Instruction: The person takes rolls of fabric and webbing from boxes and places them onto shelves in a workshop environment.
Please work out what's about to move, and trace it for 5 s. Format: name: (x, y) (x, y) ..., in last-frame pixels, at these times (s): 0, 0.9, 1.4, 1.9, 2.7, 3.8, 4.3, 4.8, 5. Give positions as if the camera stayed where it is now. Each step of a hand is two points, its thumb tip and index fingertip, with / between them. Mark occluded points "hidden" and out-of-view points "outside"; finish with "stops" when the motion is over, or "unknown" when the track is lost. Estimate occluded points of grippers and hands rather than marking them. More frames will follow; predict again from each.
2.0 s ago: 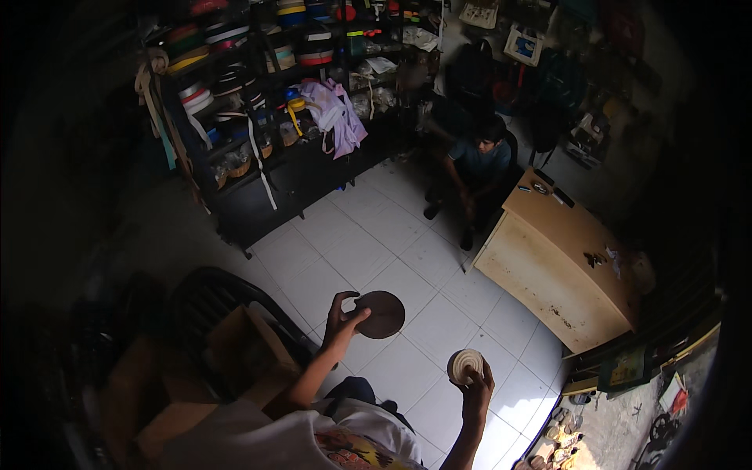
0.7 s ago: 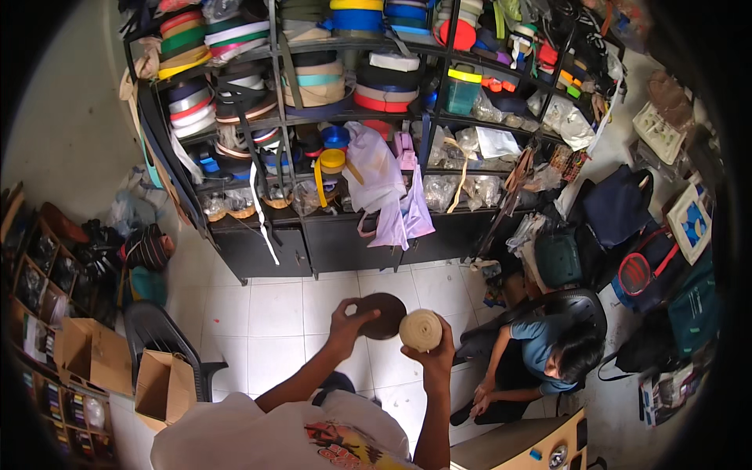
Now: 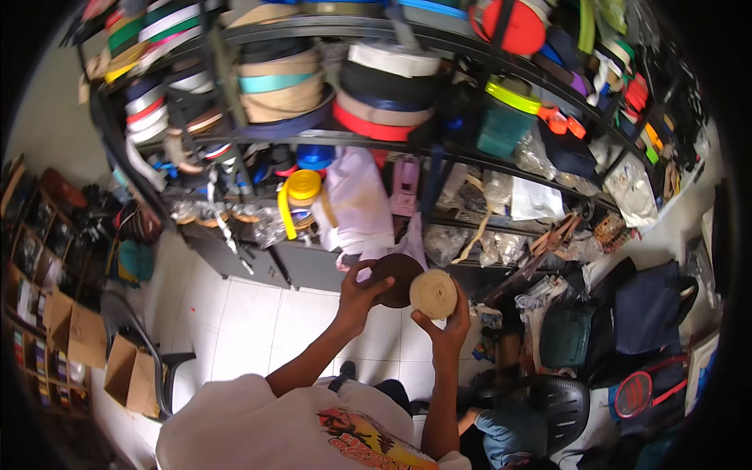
dark brown webbing roll: (396, 280) (508, 141) (450, 153) (324, 152) (310, 88) (333, 75) (329, 74) hidden hidden
cream woven webbing roll: (434, 295) (533, 148) (478, 155) (355, 113) (336, 68) (354, 88) (355, 77) (327, 65) (330, 58)
left hand: (391, 280)/(376, 262) (515, 151)/(489, 125) (459, 164)/(429, 143) (320, 160)/(308, 151) (318, 106)/(296, 84) (341, 93)/(335, 68) (335, 99)/(329, 72) (329, 103)/(321, 77) (329, 103)/(321, 77)
right hand: (410, 315)/(448, 281) (522, 168)/(542, 135) (471, 177)/(484, 137) (354, 136)/(365, 89) (339, 84)/(343, 44) (351, 105)/(368, 68) (348, 96)/(368, 57) (337, 79)/(327, 47) (338, 74)/(329, 42)

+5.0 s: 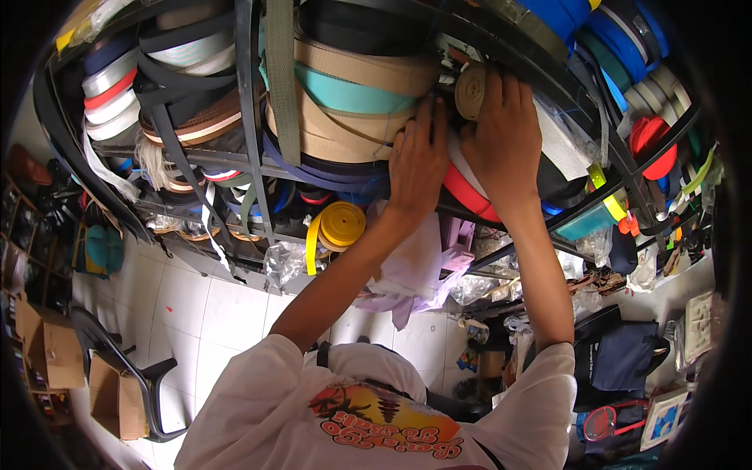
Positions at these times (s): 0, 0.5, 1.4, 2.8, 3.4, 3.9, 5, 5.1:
dark brown webbing roll: hidden hidden hidden hidden hidden hidden (212, 119) (222, 101)
cream woven webbing roll: (476, 92) (478, 91) (458, 64) (465, 73) (460, 77) (473, 82) (414, 101) (377, 110)
left hand: (431, 143)/(434, 102) (439, 132)/(438, 97) (430, 141)/(437, 107) (451, 137)/(444, 105) (449, 137)/(445, 105) (467, 165)/(465, 129) (219, 167)/(206, 148) (225, 139)/(216, 120)
right hand: (478, 122)/(487, 67) (475, 112)/(496, 67) (449, 82)/(468, 61) (455, 84)/(460, 52) (451, 85)/(458, 48) (468, 101)/(476, 58) (401, 130)/(435, 55) (356, 141)/(408, 55)

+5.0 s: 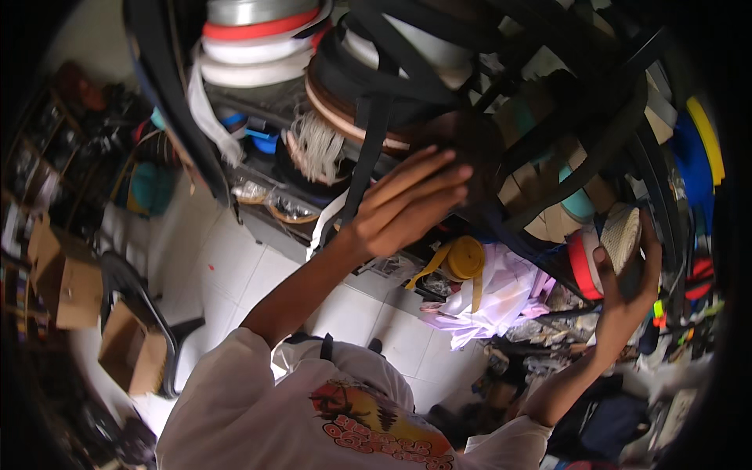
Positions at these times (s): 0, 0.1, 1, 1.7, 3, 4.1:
dark brown webbing roll: (462, 155) (470, 137) hidden hidden hidden hidden
cream woven webbing roll: (620, 239) (614, 248) (485, 91) (481, 97) (482, 99) (463, 102)
left hand: (448, 208)/(456, 189) (455, 175)/(467, 159) (476, 163)/(480, 128) (480, 155)/(474, 135) (478, 158)/(469, 115) (243, 442)/(242, 432)
right hand: (606, 254)/(643, 215) (596, 264)/(642, 223) (487, 124)/(506, 67) (482, 121)/(492, 78) (492, 140)/(499, 75) (270, 403)/(264, 391)

